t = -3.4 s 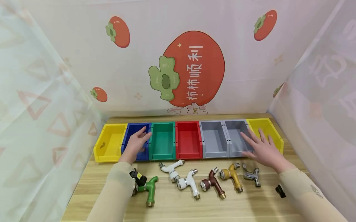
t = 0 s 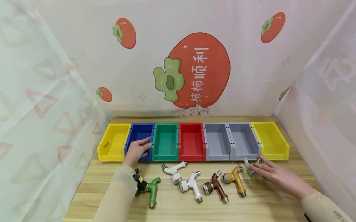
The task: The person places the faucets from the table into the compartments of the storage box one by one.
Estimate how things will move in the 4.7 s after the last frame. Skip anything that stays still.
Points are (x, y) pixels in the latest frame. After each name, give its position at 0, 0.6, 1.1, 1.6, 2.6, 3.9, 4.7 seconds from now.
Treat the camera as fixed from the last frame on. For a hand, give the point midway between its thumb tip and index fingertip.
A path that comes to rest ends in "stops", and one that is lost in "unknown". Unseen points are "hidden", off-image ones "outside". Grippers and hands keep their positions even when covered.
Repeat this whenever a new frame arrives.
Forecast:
small silver faucet: (253, 168) (253, 155) (255, 148) (263, 142) (270, 142) (268, 142) (266, 145)
right hand: (256, 171) (260, 157) (260, 151) (263, 147) (270, 145) (265, 144) (262, 144)

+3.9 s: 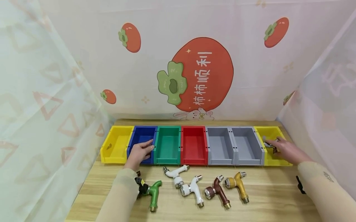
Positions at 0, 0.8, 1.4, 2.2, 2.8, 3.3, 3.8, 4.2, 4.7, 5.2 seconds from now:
right hand: (268, 148) (265, 149) (265, 146) (248, 164) (241, 189) (239, 200) (237, 197) (235, 196) (234, 195) (235, 190)

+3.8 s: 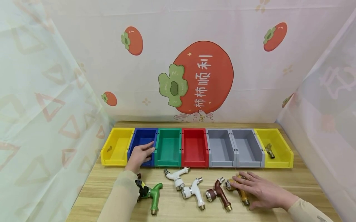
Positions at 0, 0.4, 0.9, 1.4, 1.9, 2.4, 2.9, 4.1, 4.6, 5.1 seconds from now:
golden yellow faucet: (239, 186) (239, 186) (239, 186) (239, 182) (241, 172) (246, 163) (249, 160) (251, 150) (249, 147) (248, 146)
right hand: (238, 198) (236, 198) (235, 197) (236, 192) (239, 185) (244, 176) (247, 172) (249, 161) (247, 157) (246, 155)

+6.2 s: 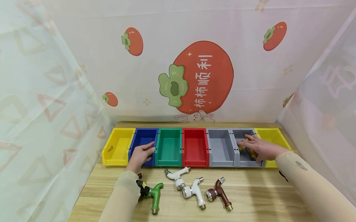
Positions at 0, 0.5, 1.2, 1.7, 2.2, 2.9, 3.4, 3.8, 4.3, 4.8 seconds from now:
right hand: (246, 153) (245, 154) (244, 155) (239, 161) (236, 167) (230, 177) (224, 187) (222, 198) (218, 206) (215, 209)

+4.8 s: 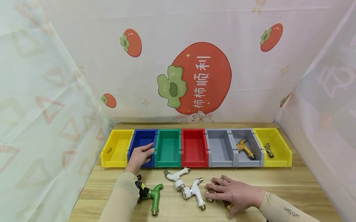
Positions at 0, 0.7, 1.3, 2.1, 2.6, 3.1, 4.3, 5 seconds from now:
dark reddish-brown faucet: (219, 192) (219, 192) (220, 184) (222, 161) (222, 151) (222, 147) stops
right hand: (215, 208) (215, 206) (216, 197) (218, 173) (218, 162) (217, 157) (217, 154) (216, 154)

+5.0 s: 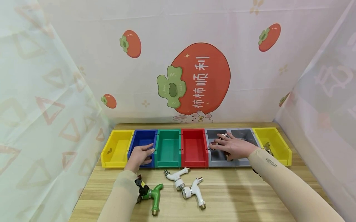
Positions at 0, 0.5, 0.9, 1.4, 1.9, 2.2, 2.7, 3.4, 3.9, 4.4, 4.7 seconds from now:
right hand: (216, 153) (216, 154) (216, 154) (215, 155) (216, 155) (218, 151) (226, 141) (232, 145) stops

